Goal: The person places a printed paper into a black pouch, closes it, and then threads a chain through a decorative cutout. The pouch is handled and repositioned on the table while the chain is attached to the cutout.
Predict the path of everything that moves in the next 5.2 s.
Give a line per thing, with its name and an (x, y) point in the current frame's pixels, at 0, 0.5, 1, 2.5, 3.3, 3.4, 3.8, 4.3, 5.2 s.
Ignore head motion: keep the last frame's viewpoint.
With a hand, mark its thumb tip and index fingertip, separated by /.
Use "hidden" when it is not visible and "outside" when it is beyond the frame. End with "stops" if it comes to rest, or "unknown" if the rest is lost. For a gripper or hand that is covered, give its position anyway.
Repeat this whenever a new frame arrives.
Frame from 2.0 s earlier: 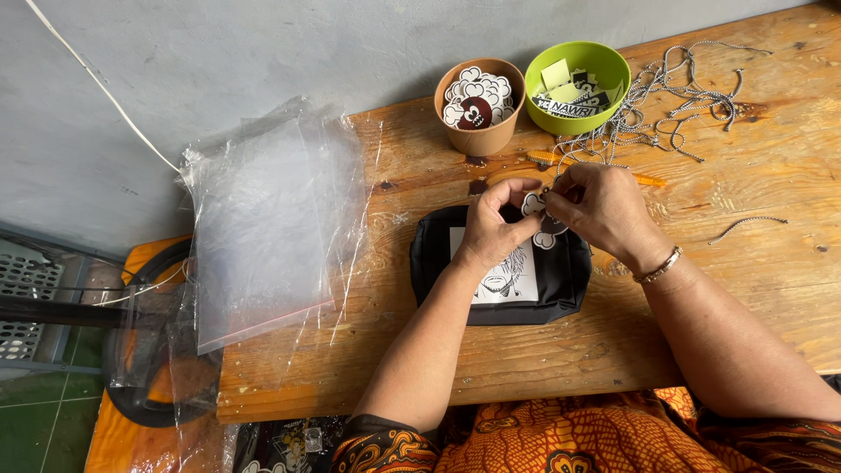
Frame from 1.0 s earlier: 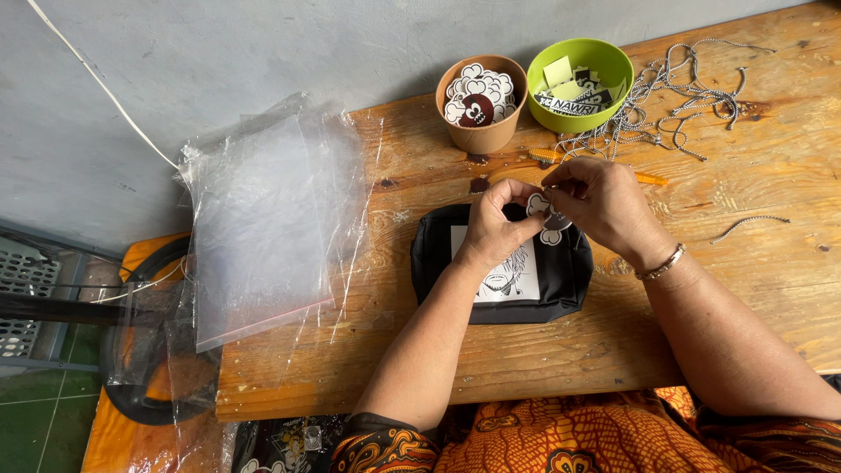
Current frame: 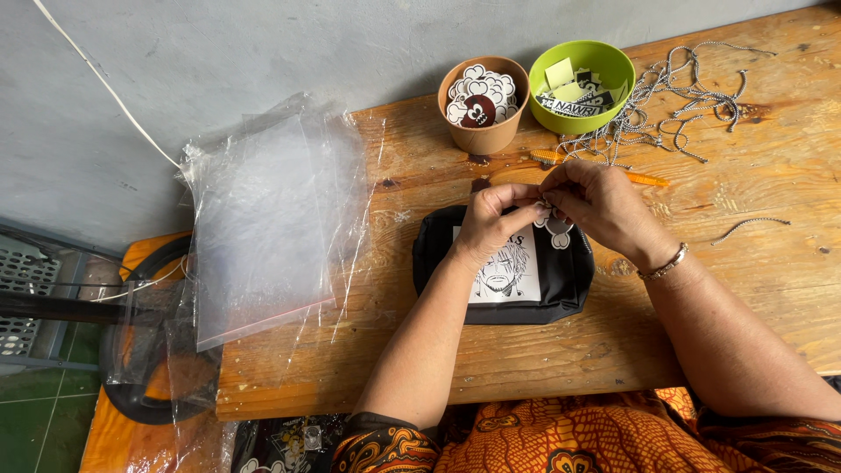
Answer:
short metal ball chain: (543, 201) (536, 196) (535, 193) (534, 190) (533, 196) (533, 196) (536, 194) (544, 200) (550, 178)
left hand: (550, 208)/(553, 194) (539, 200)/(545, 196) (540, 197)/(544, 197) (528, 200)/(521, 175) (532, 206)/(517, 168) (531, 207)/(518, 168) (531, 207)/(525, 176) (565, 225)/(549, 195) (549, 202)/(552, 207)
right hand: (550, 200)/(544, 192) (547, 204)/(542, 197) (538, 205)/(537, 195) (542, 207)/(540, 200) (541, 214)/(533, 196) (543, 210)/(535, 194) (543, 202)/(530, 185) (553, 194)/(548, 190) (560, 208)/(560, 187)

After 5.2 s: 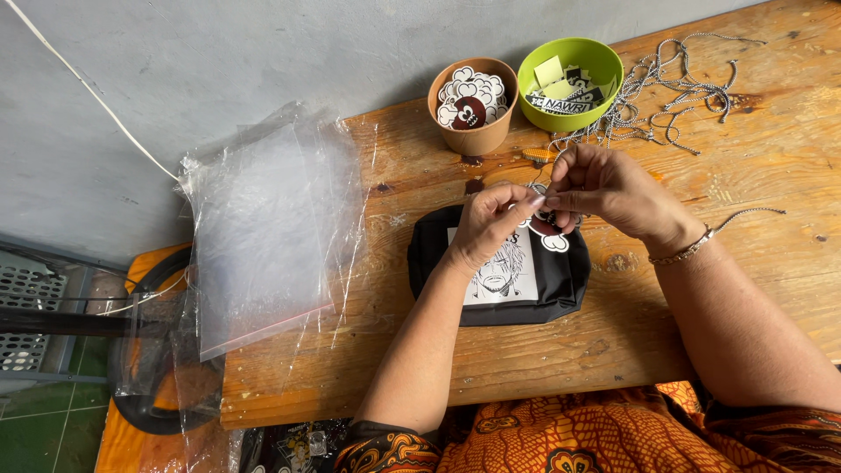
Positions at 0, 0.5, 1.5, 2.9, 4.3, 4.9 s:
skull and crossbones cutout tag: (547, 221) (533, 212) (552, 243) (535, 215) stops
short metal ball chain: (540, 176) (547, 193) (561, 184) (554, 180) (532, 191) (533, 187)
left hand: (540, 200)/(544, 205) (526, 186)/(522, 204) (549, 214)/(548, 229) (532, 206)/(513, 174) (527, 200)/(527, 181) (535, 202)/(530, 182)
right hand: (551, 206)/(551, 185) (556, 218)/(556, 202) (579, 167)/(579, 179) (561, 190)/(565, 187) (542, 192)/(546, 190) (543, 184)/(541, 182)

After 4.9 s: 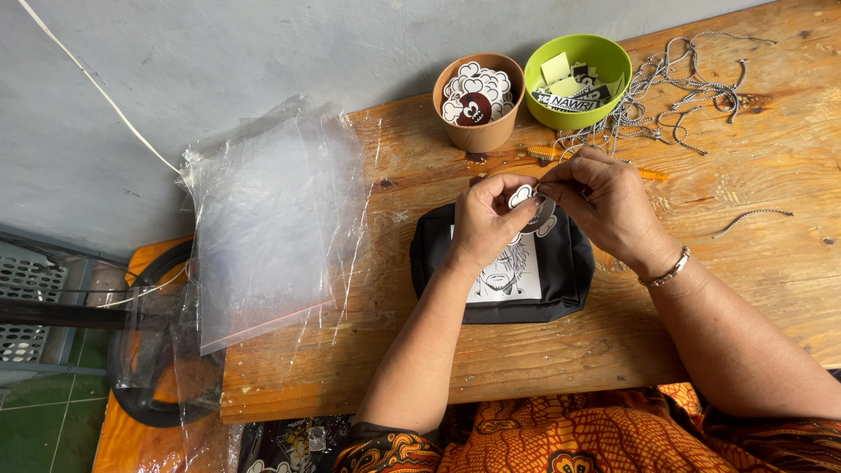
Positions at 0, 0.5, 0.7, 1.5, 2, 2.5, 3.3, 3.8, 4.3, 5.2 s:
skull and crossbones cutout tag: (535, 212) (531, 209) (529, 209) (542, 232) (544, 230) (546, 233) (554, 244) (559, 248) (555, 250) (564, 250)
short metal ball chain: (539, 185) (535, 186) (533, 188) (538, 193) hidden hidden (545, 210) (543, 212) (544, 216) (550, 215)
left hand: (540, 200)/(535, 181) (542, 197)/(534, 181) (536, 199)/(529, 174) (535, 195)/(544, 194) (538, 200)/(544, 197) (539, 200)/(547, 202) (542, 213)/(547, 212) (548, 229)/(552, 222) (539, 226)/(545, 224) (551, 224)/(553, 226)
right hand: (548, 183)/(547, 180) (543, 186)/(548, 184) (539, 193)/(546, 191) (538, 208)/(541, 204) (541, 203)/(546, 198) (542, 206)/(543, 199) (547, 223)/(550, 215) (548, 224)/(549, 217) (550, 229)/(552, 221) (554, 229)/(556, 222)

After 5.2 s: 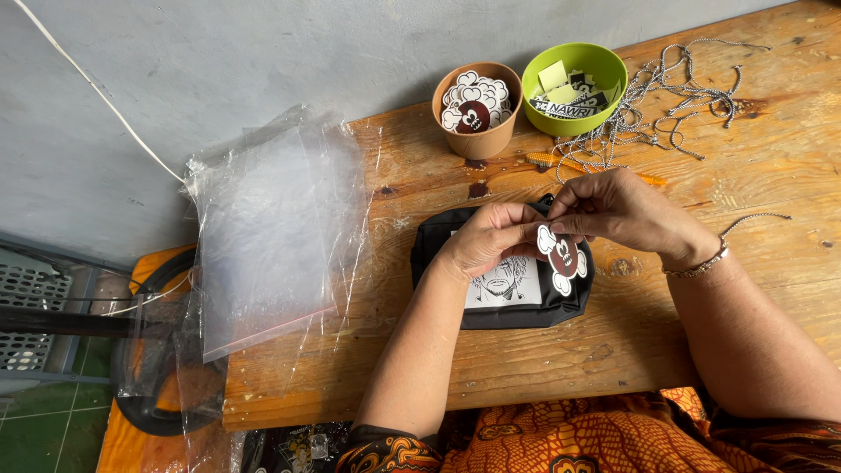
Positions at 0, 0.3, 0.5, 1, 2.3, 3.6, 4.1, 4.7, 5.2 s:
skull and crossbones cutout tag: (562, 255) (550, 255) (542, 260) (535, 259) (538, 259) (554, 272) (544, 274) stops
black pouch with printed portrait: (502, 268) (502, 268) (502, 268) (502, 268) (502, 268) (492, 276) (487, 281) stops
short metal ball chain: (548, 221) (545, 225) (537, 229) (531, 232) (532, 217) (527, 216) hidden hidden (532, 222)
left hand: (549, 229)/(552, 231) (539, 221)/(543, 226) (529, 212)/(524, 215) (513, 212)/(531, 207) (525, 215)/(528, 208) (506, 226)/(500, 216) (528, 207)/(527, 219) (533, 220)/(525, 228) (520, 219)/(525, 210)
right hand: (552, 234)/(555, 227) (556, 235)/(555, 228) (548, 239)/(544, 230) (540, 247)/(540, 238) (539, 222)/(535, 224) (545, 233)/(544, 240) (535, 238)/(534, 233) (534, 244)/(540, 243) (534, 239)/(536, 237)

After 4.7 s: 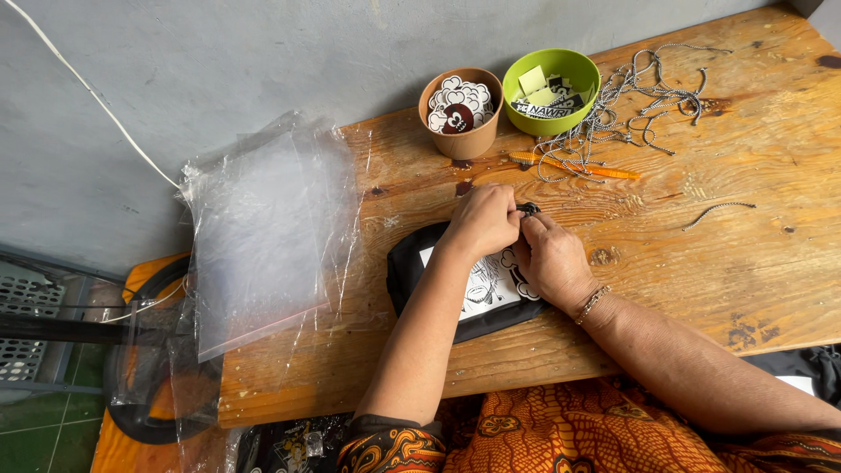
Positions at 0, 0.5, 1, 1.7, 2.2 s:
left hand: (515, 213)/(508, 221) (505, 216)/(509, 207) (503, 205)/(514, 202) (500, 214)/(515, 212) (510, 226)/(510, 212)
right hand: (518, 239)/(524, 238) (518, 233)/(519, 231) (515, 221)/(513, 219) (519, 228)/(515, 218) (520, 237)/(517, 230)

